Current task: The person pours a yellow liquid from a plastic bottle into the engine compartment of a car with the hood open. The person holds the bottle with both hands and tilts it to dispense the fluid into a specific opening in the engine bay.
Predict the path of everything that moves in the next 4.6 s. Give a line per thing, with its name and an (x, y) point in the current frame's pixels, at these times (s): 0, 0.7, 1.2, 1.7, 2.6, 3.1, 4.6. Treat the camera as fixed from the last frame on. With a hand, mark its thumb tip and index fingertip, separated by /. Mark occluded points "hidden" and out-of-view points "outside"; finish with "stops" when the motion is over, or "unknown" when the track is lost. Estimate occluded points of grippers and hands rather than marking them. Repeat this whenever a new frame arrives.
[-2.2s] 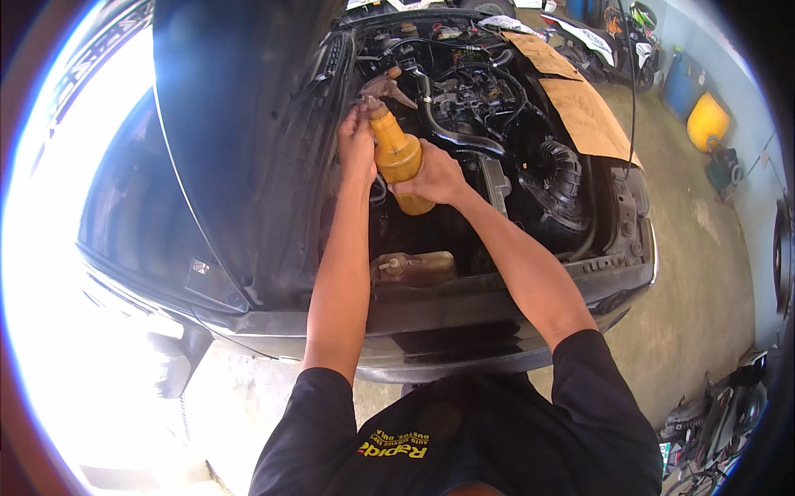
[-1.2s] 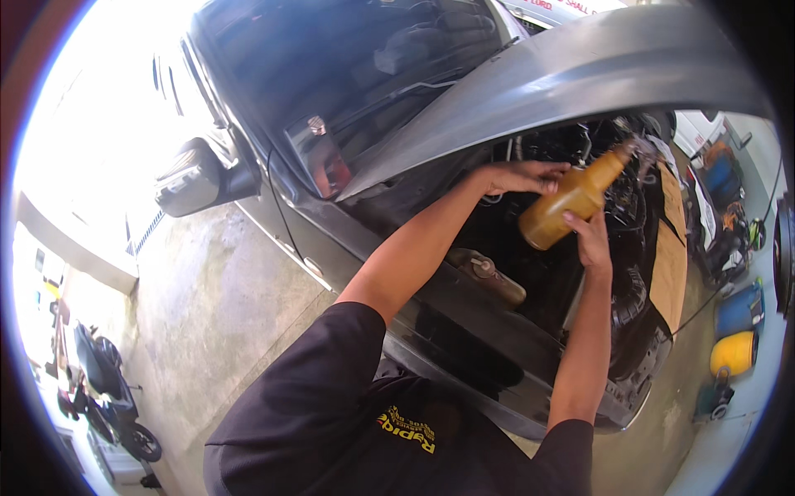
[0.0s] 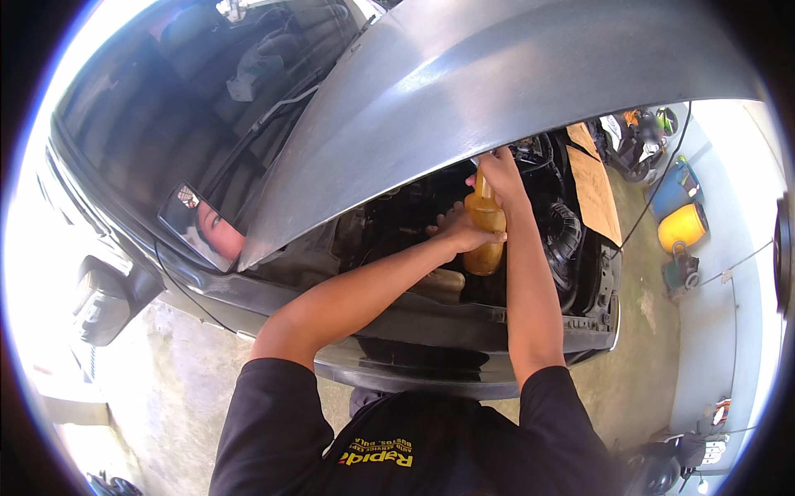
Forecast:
yellow plastic spray bottle: (484, 211) (466, 213) (470, 207) (471, 214) (450, 217) stops
left hand: (506, 235)/(479, 202) (484, 237)/(466, 207) (485, 234)/(469, 204) (463, 212)/(464, 198) (436, 122)/(441, 130) (431, 148)/(433, 156) (454, 144)/(445, 139)
right hand: (471, 147)/(469, 149) (450, 151)/(458, 139) (459, 146)/(462, 125) (470, 143)/(476, 139) (432, 148)/(441, 164) (438, 152)/(439, 167) (437, 164)/(439, 156)

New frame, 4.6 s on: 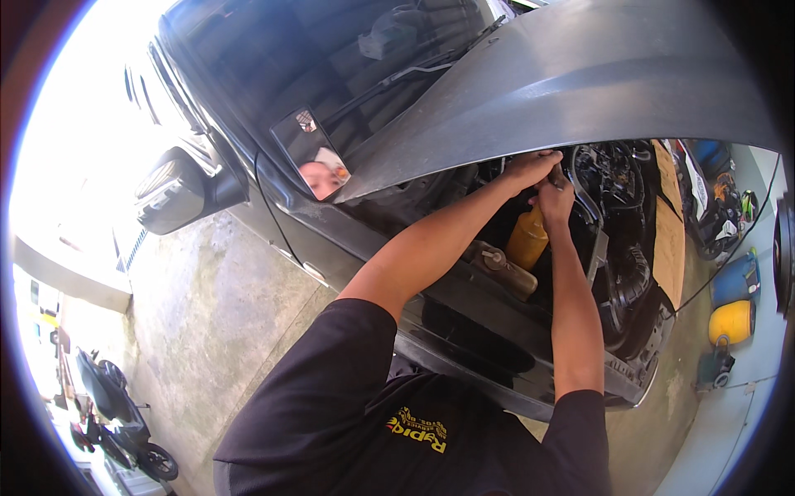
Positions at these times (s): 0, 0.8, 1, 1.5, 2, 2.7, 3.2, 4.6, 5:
yellow plastic spray bottle: (534, 224) (530, 224) (524, 222) (521, 224) (521, 224) (519, 224) (515, 219) (523, 223) (524, 223)
left hand: (559, 157)/(551, 150) (525, 148)/(530, 154) (538, 144)/(537, 149) (544, 148)/(539, 154) (544, 147)/(538, 154) (528, 136)/(523, 144) (517, 150)/(517, 157) (552, 179)/(520, 185) (552, 178)/(524, 189)
right hand: (539, 170)/(542, 164) (530, 164)/(535, 174) (520, 168)/(527, 170) (525, 175)/(528, 181) (527, 172)/(530, 181) (526, 167)/(530, 178) (521, 163)/(523, 170) (526, 184)/(527, 186) (527, 180)/(532, 186)

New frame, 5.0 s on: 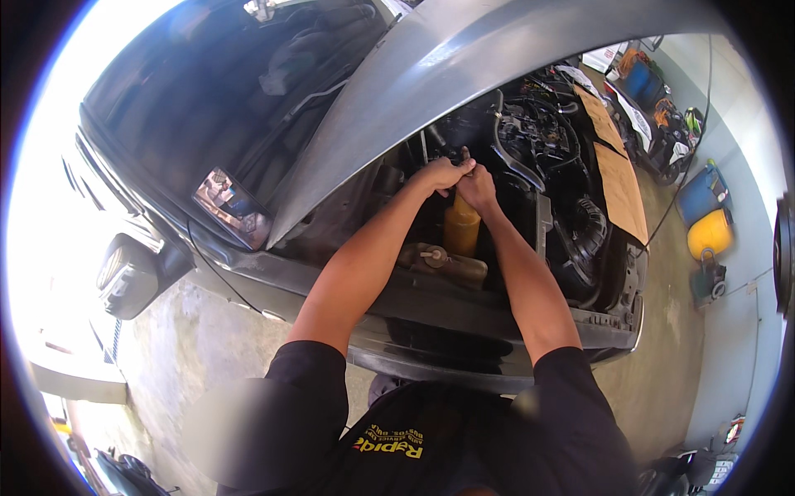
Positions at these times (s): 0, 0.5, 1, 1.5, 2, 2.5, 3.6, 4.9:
left hand: (477, 161)/(455, 179) (489, 167)/(460, 185) (485, 161)/(458, 179) (486, 166)/(459, 183) (476, 164)/(443, 184) (478, 165)/(446, 186) (496, 169)/(469, 177) (475, 172)/(451, 176)

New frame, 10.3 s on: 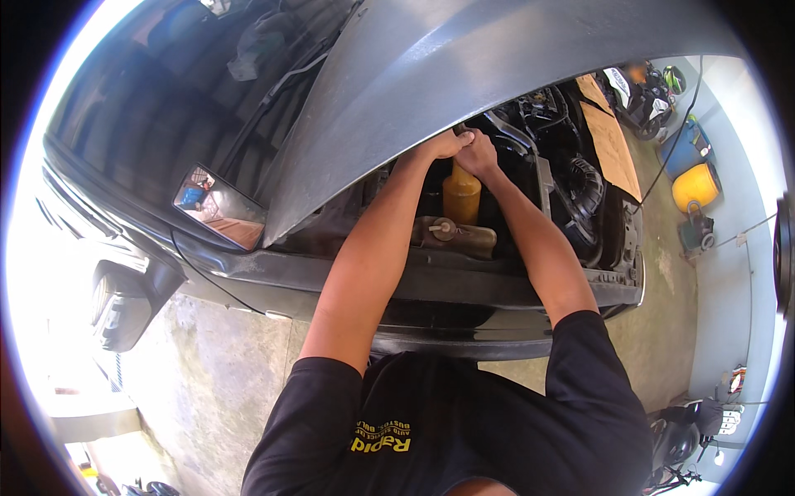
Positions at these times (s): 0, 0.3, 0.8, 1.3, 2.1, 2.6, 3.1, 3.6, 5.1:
yellow plastic spray bottle: (462, 185) (460, 183) (462, 181) (462, 181) (460, 182) (464, 183) (479, 186) (472, 187) (462, 190)
left hand: (472, 133)/(439, 132) (471, 133)/(439, 132) (474, 133)/(445, 133) (473, 131)/(449, 130) (474, 133)/(453, 132) (478, 133)/(458, 133) (505, 146)/(484, 140) (490, 141)/(470, 136) (470, 147)/(453, 146)
right hand: (451, 139)/(455, 134) (449, 139)/(453, 134) (454, 138)/(456, 133) (449, 136)/(453, 132) (447, 139)/(453, 134) (450, 139)/(458, 134) (482, 157)/(479, 140) (485, 152)/(482, 141) (464, 153)/(459, 142)

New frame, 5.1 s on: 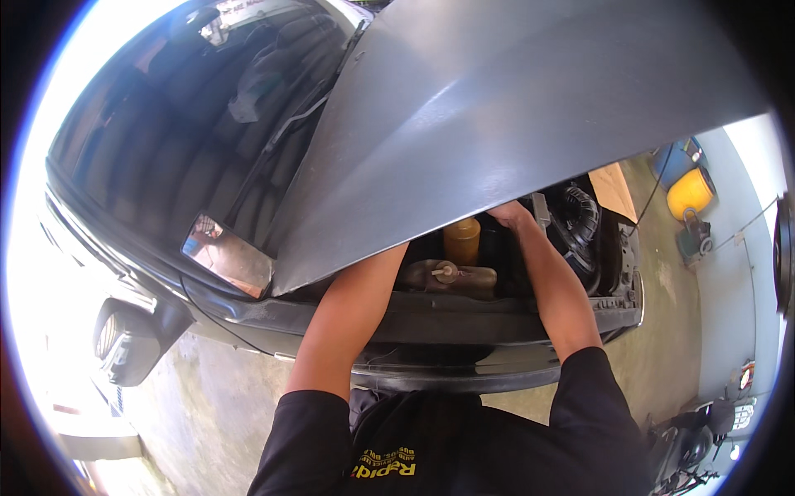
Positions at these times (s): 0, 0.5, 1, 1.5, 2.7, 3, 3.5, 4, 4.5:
yellow plastic spray bottle: (462, 229) (459, 224) (459, 225) (461, 223) (581, 203) (567, 202) (563, 201) (575, 203) (566, 205)
left hand: (470, 188)/(452, 186) (460, 177)/(441, 180) (468, 180)/(451, 186) (470, 175)/(454, 190) (478, 237)/(463, 225) (469, 249)/(461, 230) (458, 242)/(446, 230) (504, 226)/(487, 211) (481, 243)/(476, 228)
right hand: (463, 194)/(458, 181) (454, 192)/(450, 181) (451, 193)/(444, 182) (455, 192)/(449, 178) (569, 148)/(573, 150) (555, 146)/(556, 150) (558, 143)/(553, 142) (568, 140)/(566, 145) (562, 143)/(559, 140)

